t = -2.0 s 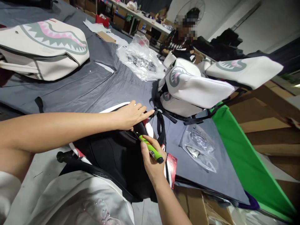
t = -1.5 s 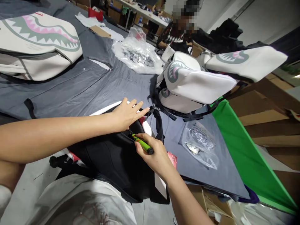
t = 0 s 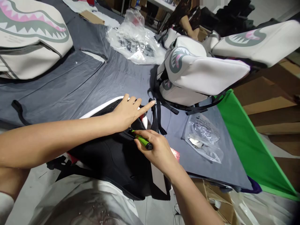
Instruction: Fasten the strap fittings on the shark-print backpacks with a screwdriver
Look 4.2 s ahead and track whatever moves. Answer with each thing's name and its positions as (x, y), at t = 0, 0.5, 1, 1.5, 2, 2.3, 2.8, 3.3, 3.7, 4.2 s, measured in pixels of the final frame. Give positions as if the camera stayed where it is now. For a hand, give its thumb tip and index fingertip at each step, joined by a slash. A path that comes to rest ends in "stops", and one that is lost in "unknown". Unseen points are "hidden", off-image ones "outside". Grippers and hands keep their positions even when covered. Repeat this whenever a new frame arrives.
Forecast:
green screwdriver: (142, 140) (140, 139) (141, 139) (130, 135) (130, 133) (132, 134) (130, 133) (126, 132) (125, 134) (129, 135)
white and black shark-print backpack: (117, 153) (115, 154) (115, 155) (114, 156) (117, 158) (118, 159) (116, 158) (121, 156) (123, 157) (125, 157)
left hand: (132, 122)/(154, 101) (134, 120)/(152, 101) (133, 121)/(152, 102) (116, 123)/(134, 88) (114, 118)/(135, 94) (115, 117)/(132, 94) (113, 113)/(133, 95) (112, 113)/(130, 91) (109, 113)/(126, 91) (110, 112)/(126, 91)
right hand: (136, 139)/(132, 133) (136, 138)/(131, 132) (135, 138)/(131, 132) (127, 136)/(123, 128) (125, 133)/(123, 125) (126, 133)/(124, 126) (125, 132)/(123, 125) (122, 131)/(120, 125) stops

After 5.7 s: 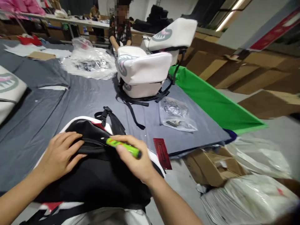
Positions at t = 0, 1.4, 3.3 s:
green screwdriver: (124, 148) (174, 122) hidden
white and black shark-print backpack: (96, 166) (100, 159) (76, 161)
left hand: (77, 155)/(81, 147) (84, 152)/(85, 137) (71, 146)/(61, 132)
right hand: (114, 146)/(109, 141) (171, 122)/(169, 122) (114, 133)/(110, 140)

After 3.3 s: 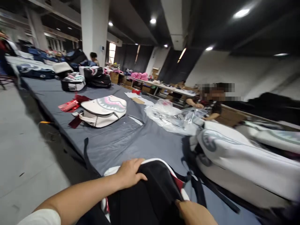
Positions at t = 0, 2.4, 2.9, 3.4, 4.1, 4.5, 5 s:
white and black shark-print backpack: (145, 194) (296, 146) stops
white and black shark-print backpack: (104, 111) (115, 110) (143, 124) (169, 221) (159, 219) outside outside
left hand: (150, 178)/(147, 160) (115, 122)/(111, 119) (145, 112)/(140, 118) (113, 181)/(111, 164) outside outside/(184, 221) outside/(173, 208)

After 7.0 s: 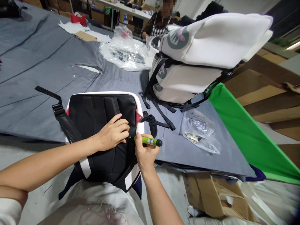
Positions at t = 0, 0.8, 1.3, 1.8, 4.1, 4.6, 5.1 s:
green screwdriver: (148, 141) (146, 138) (145, 135) (148, 140) hidden (236, 204) (188, 185)
white and black shark-print backpack: (105, 137) (105, 136) (105, 134) (104, 134) hidden (136, 150) (145, 160)

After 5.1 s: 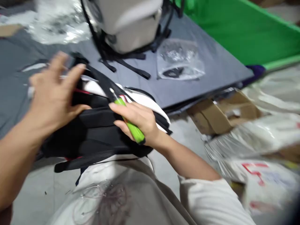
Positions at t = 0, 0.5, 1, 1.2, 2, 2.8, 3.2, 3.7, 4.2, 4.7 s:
green screwdriver: (130, 121) (101, 124) (107, 100) (105, 89) (105, 94) (107, 77) (107, 75) (97, 103) stops
white and black shark-print backpack: (101, 122) (99, 133) (93, 133) (96, 132) (94, 129) (99, 127) (100, 128) (96, 131) (94, 130) (94, 131)
left hand: (91, 101)/(84, 69) (91, 103)/(87, 62) (94, 106)/(93, 70) (97, 102)/(91, 70) (92, 99)/(83, 69) (87, 102)/(80, 68) (91, 99)/(86, 70) (88, 99)/(82, 71) (85, 97)/(82, 72) (85, 97)/(82, 72)
right hand: (115, 121)/(105, 111) (94, 122)/(86, 119) (100, 104)/(94, 91) (100, 105)/(97, 81) (103, 100)/(95, 82) (103, 101)/(99, 81) (103, 98)/(99, 79) (88, 107)/(90, 103) (90, 105)/(86, 104) (94, 105)/(87, 105)

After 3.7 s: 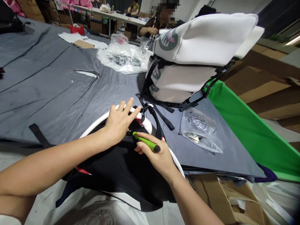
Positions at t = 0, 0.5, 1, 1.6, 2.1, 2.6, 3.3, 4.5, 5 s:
green screwdriver: (145, 142) (143, 141) (141, 139) stops
white and black shark-print backpack: (124, 161) (123, 160) (122, 160) (122, 159) stops

